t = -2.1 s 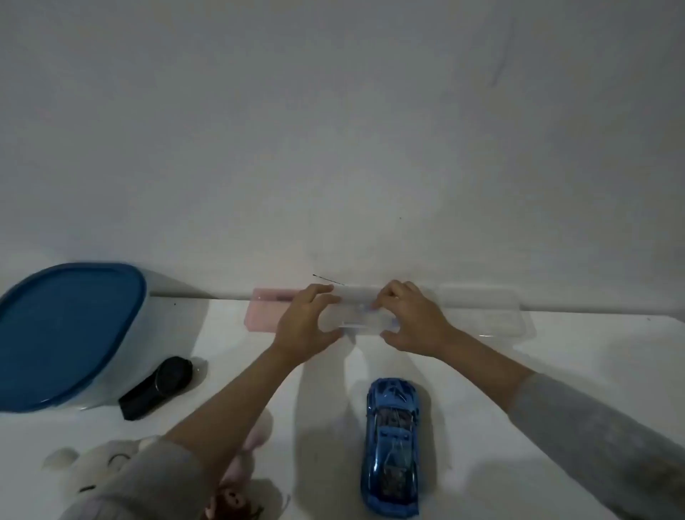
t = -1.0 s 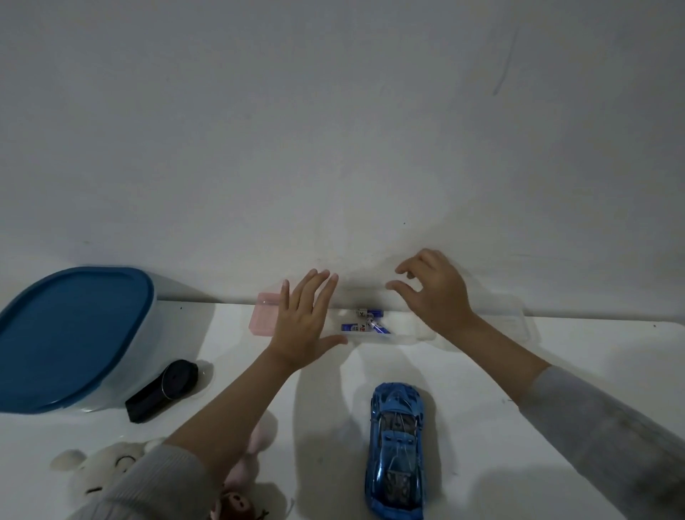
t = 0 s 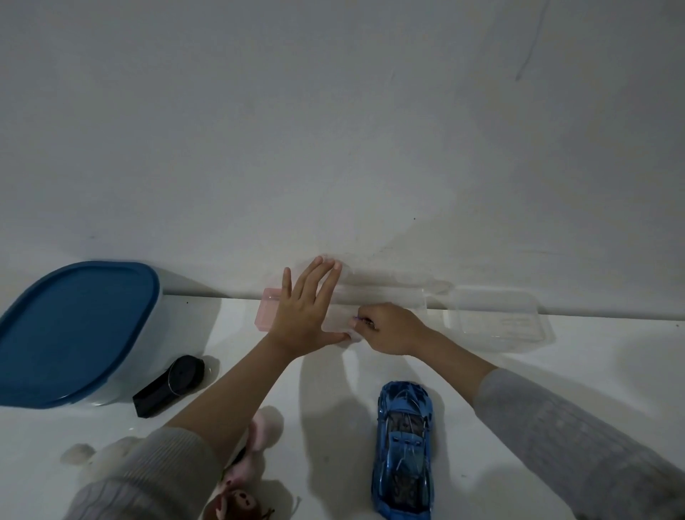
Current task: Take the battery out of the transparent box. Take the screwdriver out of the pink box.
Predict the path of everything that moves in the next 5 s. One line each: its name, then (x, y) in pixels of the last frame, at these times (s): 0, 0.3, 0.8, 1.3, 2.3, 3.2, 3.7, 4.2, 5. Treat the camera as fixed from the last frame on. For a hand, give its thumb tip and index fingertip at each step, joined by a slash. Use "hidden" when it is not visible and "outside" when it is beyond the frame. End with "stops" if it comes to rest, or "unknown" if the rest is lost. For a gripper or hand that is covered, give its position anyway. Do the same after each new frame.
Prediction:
bunch of new blue batteries: (365, 321) (384, 317) (442, 373) (448, 372) (467, 376) stops
left hand: (350, 339)/(333, 269) (350, 340)/(332, 270) (348, 342)/(335, 273) (350, 337)/(335, 272) (343, 336)/(339, 321) (272, 329)/(267, 313) (274, 331)/(266, 308) (281, 335)/(264, 309) (277, 329)/(254, 274)
right hand: (350, 318)/(370, 334) (368, 319)/(384, 319) (429, 368)/(437, 365) (440, 349)/(447, 343) (395, 332)/(389, 321) (280, 325)/(288, 308) (293, 337)/(298, 330) (284, 284)/(294, 290) (302, 288)/(296, 289)

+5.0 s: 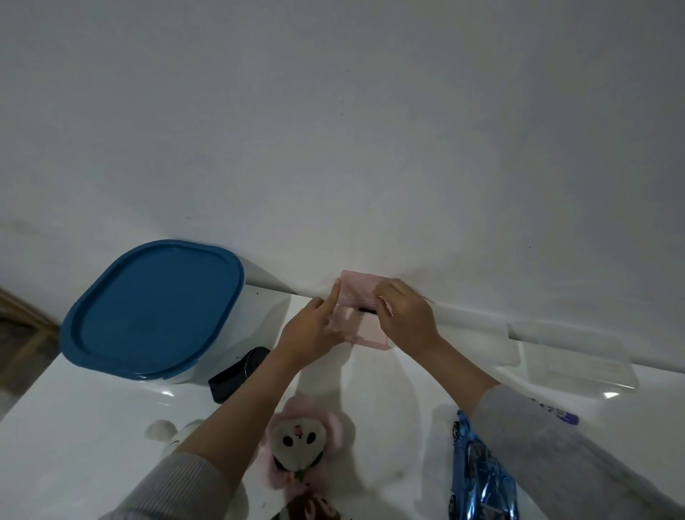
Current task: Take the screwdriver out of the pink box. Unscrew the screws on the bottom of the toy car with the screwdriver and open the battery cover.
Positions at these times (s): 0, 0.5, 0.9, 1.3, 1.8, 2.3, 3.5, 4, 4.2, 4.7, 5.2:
pink plastic box: (364, 311) (363, 310) (364, 310) (365, 308) (362, 316) (369, 321) (376, 330) stops
small black screwdriver: (367, 311) (362, 310) (360, 312) (358, 313) (386, 292) (433, 317) (548, 468) (545, 430) (536, 420) (550, 415) (581, 397)
blue toy car: (483, 478) (483, 478) (483, 478) (483, 478) (483, 478) (483, 478) (484, 453) (482, 414) (468, 404) (469, 408) (511, 412)
black battery cover: hidden hidden hidden hidden hidden hidden hidden (497, 425) (481, 414) (483, 415) (531, 419)
left hand: (352, 335)/(334, 276) (352, 335)/(334, 276) (351, 335)/(336, 277) (352, 335)/(337, 278) (348, 332)/(329, 286) (361, 348)/(326, 297) (505, 476)/(506, 413) (482, 461)/(507, 395) (493, 430)/(476, 371) (492, 441)/(467, 392) (531, 448)/(515, 397)
right hand: (384, 297)/(378, 298) (370, 306)/(366, 310) (362, 319)/(368, 317) (346, 325)/(360, 314) (390, 296)/(391, 295) (438, 329)/(426, 324) (550, 472)/(537, 470) (538, 443)/(532, 449) (534, 438)/(517, 436) (550, 427)/(542, 428) (602, 409)/(598, 401)

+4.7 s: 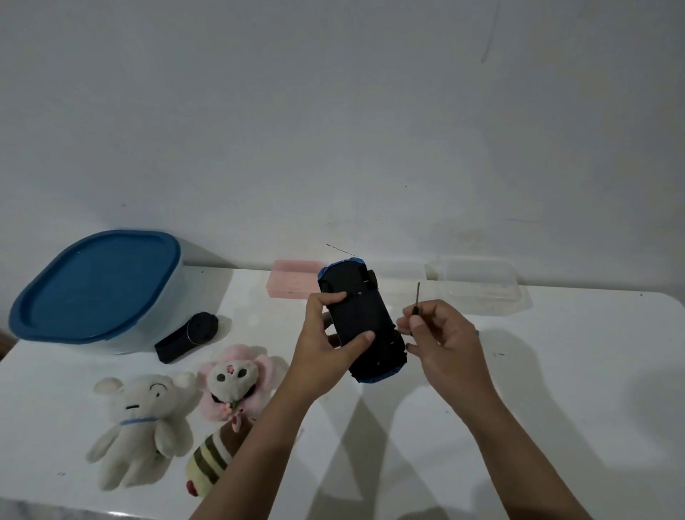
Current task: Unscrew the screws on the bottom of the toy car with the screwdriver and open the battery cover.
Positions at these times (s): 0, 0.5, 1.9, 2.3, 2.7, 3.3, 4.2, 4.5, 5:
small black screwdriver: (416, 309) (420, 279) (414, 283) (410, 284) (421, 271) (427, 270) (437, 266) (435, 267) (427, 269)
blue toy car: (362, 319) (386, 311) (379, 309) (378, 309) (388, 311) (398, 312) (404, 310) (401, 313) (393, 315)
black battery cover: (363, 316) (388, 306) (383, 306) (382, 306) (394, 307) (404, 308) (411, 307) (408, 309) (398, 310)
left hand: (373, 336)/(348, 299) (394, 331)/(372, 289) (396, 331)/(373, 291) (395, 330)/(372, 291) (404, 331)/(381, 294) (413, 331)/(392, 294) (420, 328)/(399, 290) (416, 329)/(394, 293) (404, 330)/(384, 295)
right hand: (414, 316)/(402, 315) (428, 283)/(421, 275) (423, 279)/(414, 277) (419, 280)/(409, 278) (420, 268)/(449, 247) (429, 265)/(443, 247) (441, 263)/(456, 244) (444, 260)/(456, 244) (438, 266)/(446, 243)

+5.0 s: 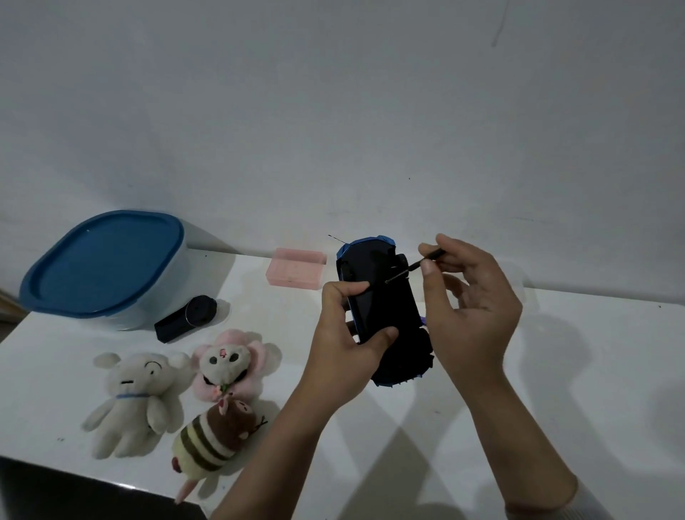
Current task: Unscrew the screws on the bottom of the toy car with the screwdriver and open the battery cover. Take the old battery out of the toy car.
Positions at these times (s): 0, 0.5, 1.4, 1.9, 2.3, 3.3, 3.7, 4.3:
small black screwdriver: (415, 266) (401, 268) (393, 268) (401, 271) (440, 351) (433, 361) (430, 366) (430, 366)
blue toy car: (383, 311) (369, 306) (369, 309) (364, 310) (356, 327) (377, 342) (368, 345) (336, 345)
black battery cover: (386, 307) (369, 303) (370, 305) (361, 304) (357, 323) (376, 339) (385, 333) (410, 392)
bunch of old blue batteries: hidden hidden hidden hidden hidden hidden (362, 344) (336, 345)
left hand: (392, 327)/(372, 290) (378, 321)/(358, 285) (377, 322)/(360, 286) (371, 321)/(350, 287) (359, 339)/(343, 307) (379, 360)/(372, 316) (369, 367)/(363, 314) (337, 366)/(329, 317)
right hand: (429, 263)/(439, 240) (414, 270)/(421, 253) (402, 266)/(409, 250) (417, 277)/(430, 278) (443, 354)/(448, 354) (388, 337)/(387, 318) (400, 331)/(405, 318) (422, 385)/(420, 373)

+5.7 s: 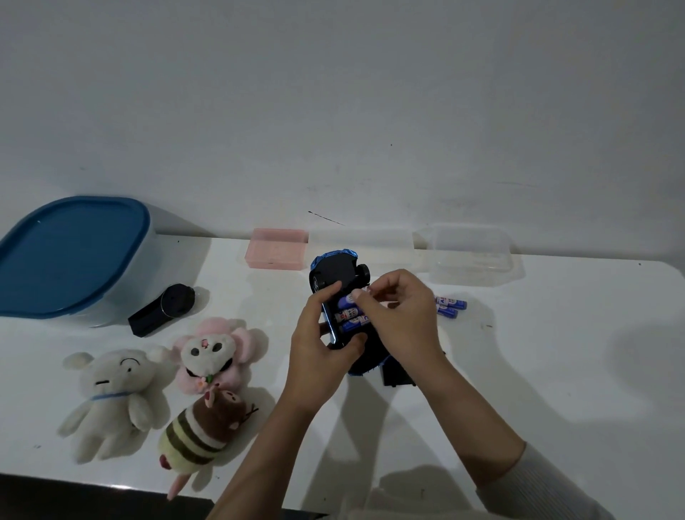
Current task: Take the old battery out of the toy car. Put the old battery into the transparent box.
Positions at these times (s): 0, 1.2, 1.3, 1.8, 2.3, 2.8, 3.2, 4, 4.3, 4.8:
blue toy car: (350, 312) (343, 301) (341, 301) (345, 301) (342, 301) (341, 304) (343, 307) (336, 341) (333, 341) (334, 335)
bunch of old blue batteries: (353, 311) (362, 300) (398, 306) (385, 303) (366, 302) (362, 306) (361, 304) (417, 332) (420, 338) (491, 292)
left hand: (358, 338)/(346, 285) (366, 345)/(334, 277) (364, 345)/(333, 277) (375, 345)/(338, 277) (371, 348)/(339, 279) (374, 354)/(339, 287) (370, 348)/(339, 290) (332, 373)/(332, 311) (336, 368)/(328, 304) (421, 296)/(410, 251)
right hand: (358, 289)/(372, 291) (369, 291)/(377, 286) (395, 284)/(387, 279) (348, 307)/(357, 300) (344, 307)/(361, 302) (346, 308)/(348, 304) (342, 304)/(341, 299) (414, 277)/(408, 306) (405, 285)/(399, 299) (464, 275)/(468, 261)

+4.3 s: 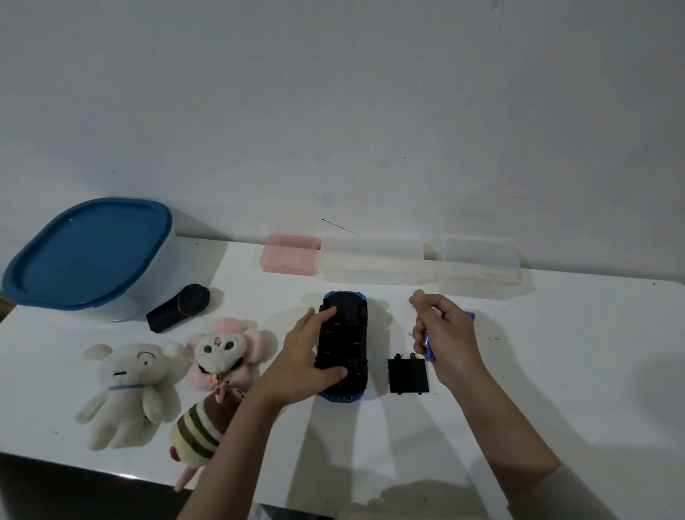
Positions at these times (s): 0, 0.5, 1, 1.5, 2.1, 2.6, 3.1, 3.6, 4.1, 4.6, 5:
bunch of old blue batteries: (428, 345) (499, 305) (519, 296) (515, 299) (514, 295) (518, 293) (552, 265) (503, 256) (481, 275) (471, 277) (471, 277)
left hand: (345, 371)/(339, 308) (431, 304)/(421, 260) (462, 288)/(465, 260) (465, 285)/(461, 264) (467, 286)/(456, 265) (463, 287)/(455, 264) (467, 294)/(461, 242) (480, 295)/(458, 218) (470, 285)/(462, 216) (456, 286)/(458, 267) (462, 287)/(453, 275)
right hand: (415, 293)/(408, 306) (474, 286)/(478, 272) (493, 287)/(498, 268) (491, 287)/(497, 269) (491, 286)/(495, 269) (490, 286)/(495, 268) (508, 261)/(526, 243) (472, 247)/(498, 252) (477, 249)/(483, 258) (495, 273)/(490, 259) (482, 290)/(484, 269)

